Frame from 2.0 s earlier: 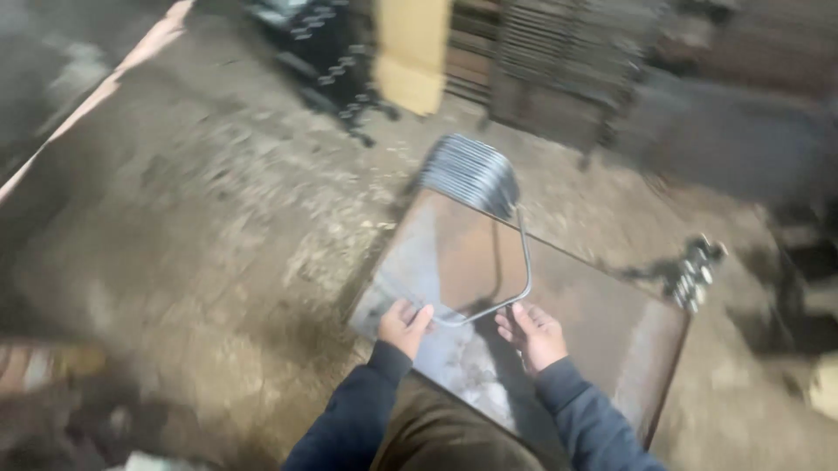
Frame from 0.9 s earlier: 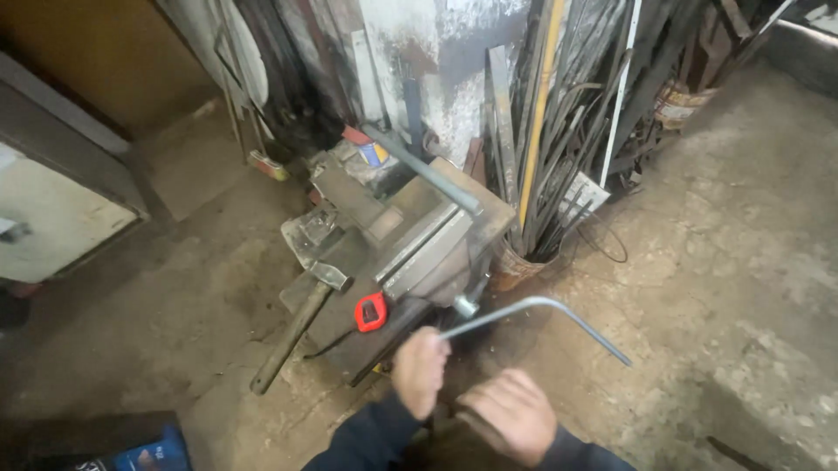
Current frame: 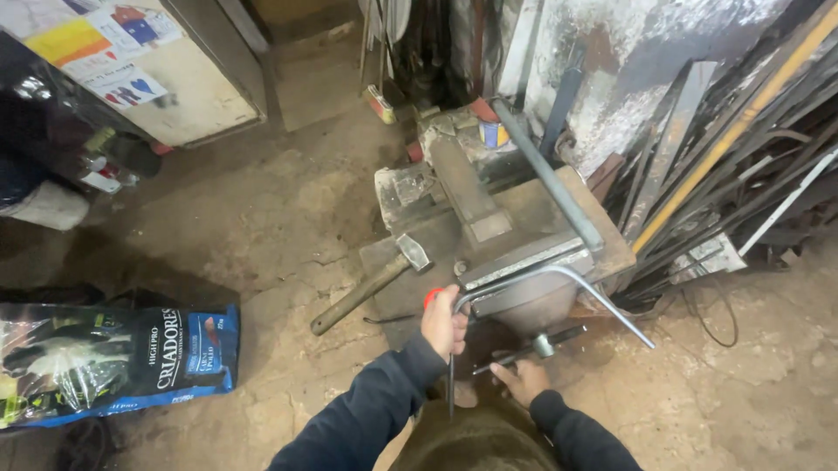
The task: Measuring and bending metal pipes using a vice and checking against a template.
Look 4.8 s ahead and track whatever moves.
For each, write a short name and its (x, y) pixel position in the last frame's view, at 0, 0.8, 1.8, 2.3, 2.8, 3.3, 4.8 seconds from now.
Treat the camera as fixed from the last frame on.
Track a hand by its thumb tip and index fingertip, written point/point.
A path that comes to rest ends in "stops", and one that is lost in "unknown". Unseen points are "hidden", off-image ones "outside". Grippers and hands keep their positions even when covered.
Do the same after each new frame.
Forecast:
straight grey metal pipe: (547, 174) (547, 174) (547, 174) (547, 174) (547, 174) (547, 174) (799, 405)
steel vise handle: (534, 347) (577, 329) (520, 357) (507, 366) (560, 338) stops
left hand: (451, 286)/(464, 310) (470, 291)/(467, 310) (466, 291)/(463, 309) (442, 317)/(460, 337) (449, 328)/(465, 351) (450, 334)/(463, 356) outside
right hand: (492, 367)/(501, 378) (613, 327)/(621, 312) (424, 411)/(434, 383) (557, 351)/(565, 325) (601, 324)/(596, 303) (590, 334)/(583, 306) outside

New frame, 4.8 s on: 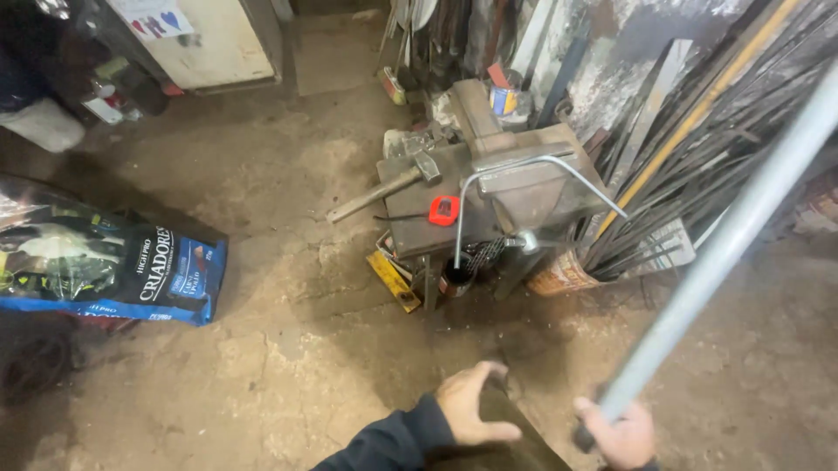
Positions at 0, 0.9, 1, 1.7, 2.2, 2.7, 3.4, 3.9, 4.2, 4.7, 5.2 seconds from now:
straight grey metal pipe: (720, 249) (434, 366) (441, 343) (432, 314) (432, 338) (492, 368) (569, 206) (559, 147) (547, 129) stops
steel vise handle: (526, 242) (526, 242) (526, 242) (526, 242) (526, 242) (526, 242) (526, 242) (526, 242) (543, 248) (537, 254) (564, 239)
left hand: (514, 426)/(495, 387) outside/(417, 461) outside/(422, 457) (408, 441)/(393, 438) unknown
right hand: (591, 405)/(596, 396) (435, 371)/(428, 372) (443, 340)/(434, 331) (418, 373)/(418, 367) (417, 352)/(414, 349) (508, 341)/(503, 348) (618, 300)/(622, 264) (606, 192)/(610, 172) (573, 225)/(590, 209) (564, 246)/(568, 235) (620, 202)/(618, 218)

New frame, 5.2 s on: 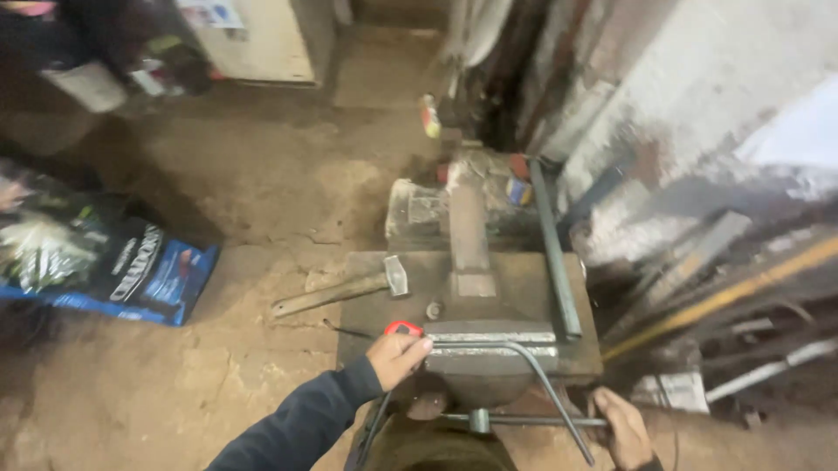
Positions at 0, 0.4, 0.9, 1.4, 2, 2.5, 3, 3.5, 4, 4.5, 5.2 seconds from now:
U-shaped bent metal rod: (471, 344) (472, 351) (475, 355) outside outside outside outside outside outside outside outside
steel vise handle: (524, 420) (504, 428) (487, 432) hidden hidden hidden hidden hidden hidden hidden hidden
left hand: (427, 348)/(416, 370) (425, 349)/(409, 374) (421, 353)/(405, 381) outside outside outside outside outside outside outside outside
right hand: (601, 402)/(594, 417) (590, 416)/(573, 417) (457, 430)/(470, 435) outside outside outside outside outside outside outside outside

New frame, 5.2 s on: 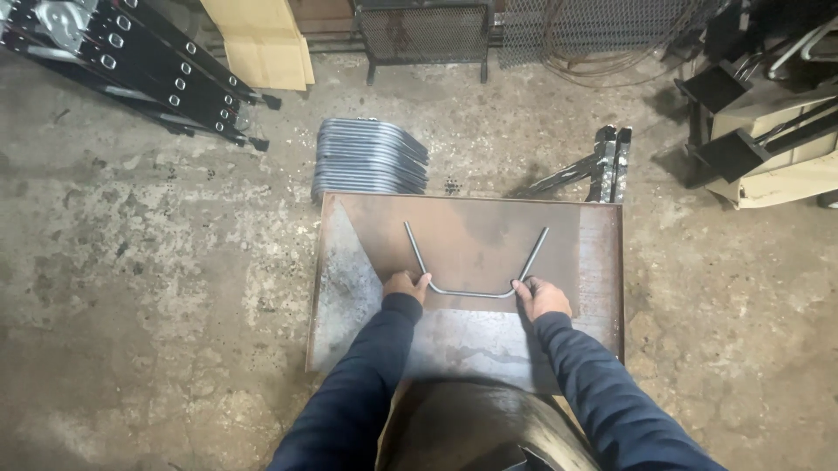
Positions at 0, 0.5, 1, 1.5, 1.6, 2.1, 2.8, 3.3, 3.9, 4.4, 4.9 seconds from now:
U-shaped bent metal rod: (471, 294) (474, 295) (475, 252) (435, 238) (431, 238) (366, 121) (371, 110) stops
left hand: (433, 279)/(420, 283) (475, 296)/(476, 292) (470, 247)/(473, 243) (428, 243)/(431, 242) (419, 241)/(422, 240) (368, 129)/(373, 124) (363, 111)/(373, 111) (359, 115)/(371, 112) (361, 120)/(368, 117) (359, 122)/(370, 115) (360, 121)/(372, 111)
right hand: (515, 282)/(524, 289) (511, 331)/(526, 325) (498, 320)/(515, 319) (488, 308)/(507, 309) (483, 306)/(504, 299) (470, 274)/(480, 293) (469, 270)/(480, 288) (471, 268)/(481, 286) (513, 377)/(501, 371) (516, 391)/(508, 391) (519, 394)/(498, 400)

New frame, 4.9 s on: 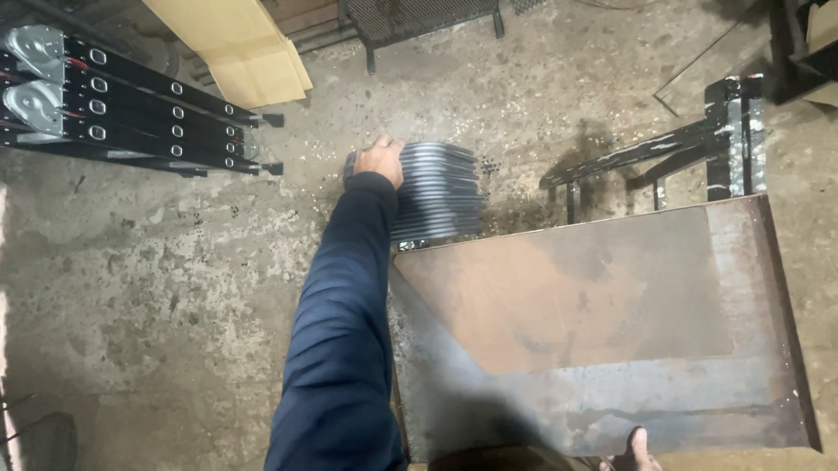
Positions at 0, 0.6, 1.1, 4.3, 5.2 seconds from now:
left hand: (392, 161)/(402, 144) (396, 167)/(406, 152) (396, 170)/(407, 149) outside outside
right hand: (641, 427)/(614, 432) (641, 425)/(611, 434) (637, 421)/(608, 420) outside outside

